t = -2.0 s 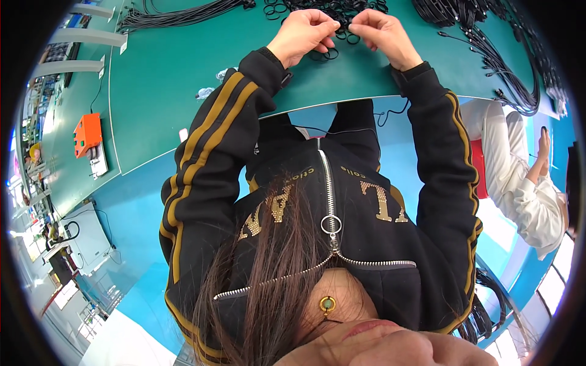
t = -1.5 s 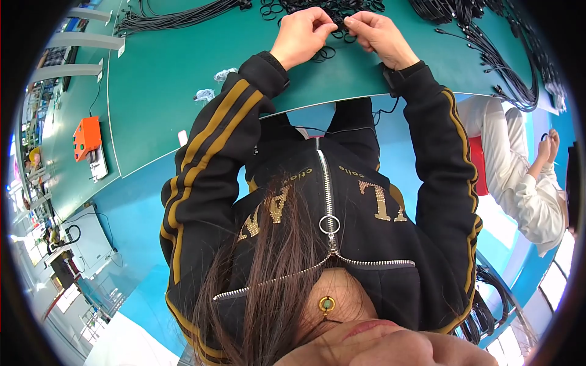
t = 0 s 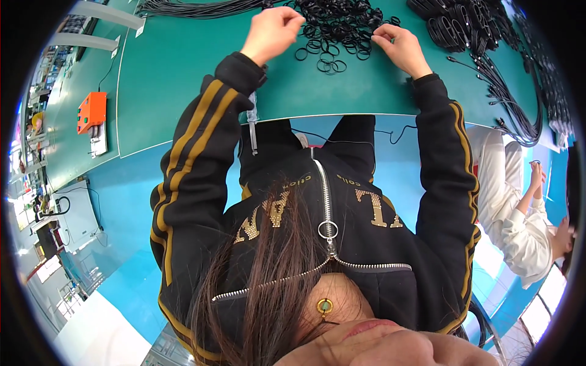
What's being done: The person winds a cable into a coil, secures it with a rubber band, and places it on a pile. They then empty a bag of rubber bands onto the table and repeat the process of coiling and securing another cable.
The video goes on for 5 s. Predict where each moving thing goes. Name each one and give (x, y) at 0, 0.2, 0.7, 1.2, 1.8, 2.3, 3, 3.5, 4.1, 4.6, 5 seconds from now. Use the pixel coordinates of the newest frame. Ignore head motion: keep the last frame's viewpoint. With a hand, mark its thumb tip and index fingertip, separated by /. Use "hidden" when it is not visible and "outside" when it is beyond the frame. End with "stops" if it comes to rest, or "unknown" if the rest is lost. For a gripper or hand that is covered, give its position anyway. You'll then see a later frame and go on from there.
black rubber band: hidden hidden hidden hidden (378, 45) (371, 39) (364, 38) (363, 38) hidden hidden hidden
left hand: (303, 20)/(300, 22) (358, 37)/(354, 40) (364, 45)/(360, 46) (345, 37)/(340, 35) (358, 46)/(357, 40) (365, 39)/(362, 35) (359, 37)/(355, 37) (360, 37)/(355, 39) (346, 26)/(340, 25) (227, 5)/(225, 1) outside
right hand: (375, 39)/(378, 37) (373, 40)/(374, 40) (383, 44)/(383, 42) (364, 42)/(367, 38) (379, 43)/(382, 37) (375, 36)/(374, 37) (372, 39)/(374, 38) (376, 40)/(379, 39) (386, 39)/(386, 33) (373, 237)/(351, 263) (362, 38)/(345, 20)

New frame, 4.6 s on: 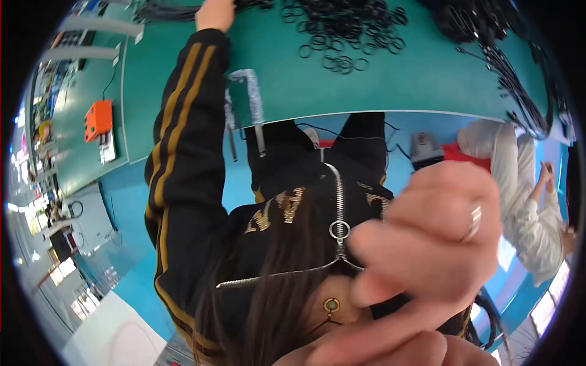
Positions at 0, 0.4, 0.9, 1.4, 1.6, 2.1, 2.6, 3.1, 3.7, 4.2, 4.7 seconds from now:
black cable: hidden hidden hidden (361, 187) (331, 184) (394, 151) (357, 159) (305, 152) (309, 145) (323, 171) (330, 168)
left hand: (229, 3)/outside outside (101, 20)/(84, 17) (192, 145)/(191, 141) (229, 193)/(230, 193) (374, 176)/(370, 190) (361, 192)/(369, 215) (282, 97)/(320, 83) (313, 143)/(355, 143) (332, 184)/(361, 186) (340, 171)/(359, 165)
right hand: (378, 266)/(349, 302) (371, 35)/(352, 15) unknown

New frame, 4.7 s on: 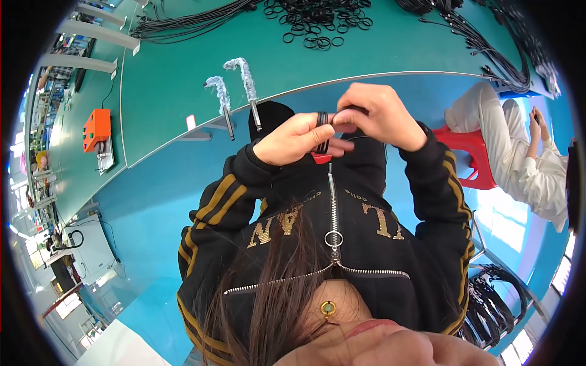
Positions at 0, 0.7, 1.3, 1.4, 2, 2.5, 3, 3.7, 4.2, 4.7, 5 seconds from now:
black cable: (322, 128) (290, 90) (304, 109) (297, 102) (309, 105) (324, 113) (319, 109) (323, 110) (321, 118) (322, 112) (333, 107)
left hand: (332, 124)/(349, 123) (294, 80)/(309, 65) (306, 103)/(329, 92) (296, 91)/(318, 79) (317, 107)/(325, 89) (332, 119)/(347, 111) (330, 115)/(342, 112) (334, 129)/(340, 132) (329, 136)/(342, 141) (331, 132)/(341, 135) (319, 120)/(320, 109)
right hand: (346, 113)/(340, 101) (357, 152)/(348, 142) (333, 108)/(332, 103) (337, 124)/(332, 117) (349, 104)/(344, 95) (335, 81)/(305, 85) (325, 74)/(297, 89) (309, 115)/(289, 106) (309, 134)/(287, 120) (303, 121)/(295, 117) (312, 108)/(300, 102)

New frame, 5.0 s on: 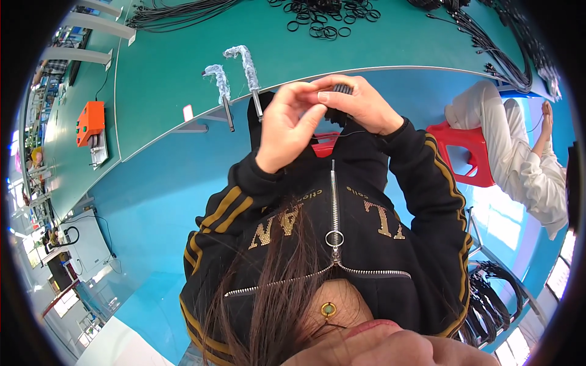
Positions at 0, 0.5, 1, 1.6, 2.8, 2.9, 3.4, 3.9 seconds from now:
black cable: (340, 99) (332, 109) (328, 118) (329, 115) (330, 117) (328, 116) (325, 109) (292, 86)
left hand: (325, 112)/(326, 100) (335, 140)/(342, 121) (337, 138)/(339, 137) (339, 135)/(339, 138) (334, 143)/(336, 137) (331, 144)/(333, 137) (330, 131)/(329, 133) (302, 91)/(310, 98)
right hand: (318, 99)/(304, 92) (311, 118)/(293, 95) (344, 114)/(313, 84) (332, 108)/(319, 81) (318, 127)/(300, 103) (316, 127)/(298, 106) (311, 116)/(296, 102) (354, 36)/(354, 29)

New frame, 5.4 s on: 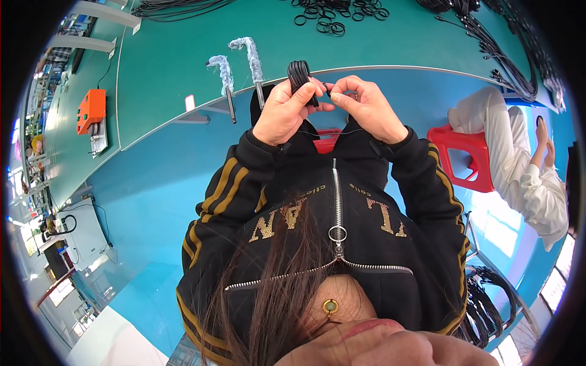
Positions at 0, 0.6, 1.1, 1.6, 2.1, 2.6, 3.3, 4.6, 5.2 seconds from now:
black cable: (301, 81) (307, 90) (336, 113) (310, 92) (324, 99) (327, 103) (331, 98) (326, 92) (328, 94)
black rubber band: (328, 91) (317, 123) (313, 111) (308, 98) (318, 103) (324, 103) (331, 98) (326, 90) (327, 92)
left hand: (309, 84)/(320, 92) (312, 92)/(318, 103) (337, 124)/(336, 132) (316, 101)/(324, 110) (325, 112)/(333, 117) (313, 105)/(320, 104) (321, 119)/(326, 107) (323, 116)/(317, 108) (325, 119)/(316, 110)
right hand: (334, 94)/(336, 97) (330, 124)/(319, 119) (349, 109)/(313, 80) (340, 95)/(330, 93) (335, 94)/(321, 88) (339, 91)/(329, 85) (339, 87)/(328, 86) (339, 90)/(334, 90) (329, 97)/(334, 105)

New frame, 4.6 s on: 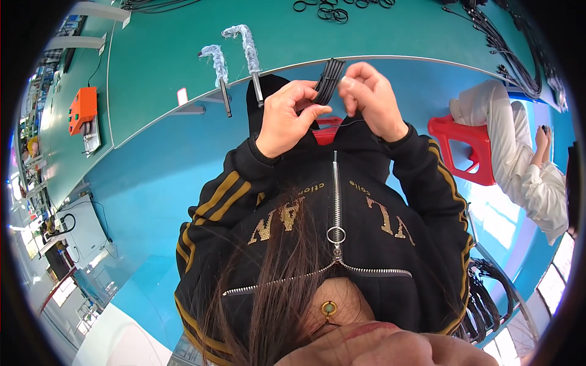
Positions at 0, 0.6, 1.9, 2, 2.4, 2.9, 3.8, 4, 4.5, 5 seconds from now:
black cable: (328, 81) (329, 84) (330, 88) (325, 87) (327, 85) (328, 88) (333, 88) (337, 87) (334, 92) (328, 99)
left hand: (324, 108)/(318, 99) (327, 110)/(317, 101) (330, 117)/(324, 110) (330, 117)/(324, 110) (328, 113)/(322, 104) (328, 115)/(312, 110) (333, 116)/(315, 108) (332, 116)/(316, 108) (328, 111)/(329, 98) (329, 117)/(329, 113)
right hand: (342, 80)/(337, 80) (332, 87)/(336, 95) (342, 59)/(314, 65) (339, 60)/(314, 64) (343, 72)/(346, 59) (343, 78)/(346, 76) (346, 75)/(340, 61) (340, 82)/(324, 73) (330, 98)/(318, 81) (326, 107)/(313, 91)

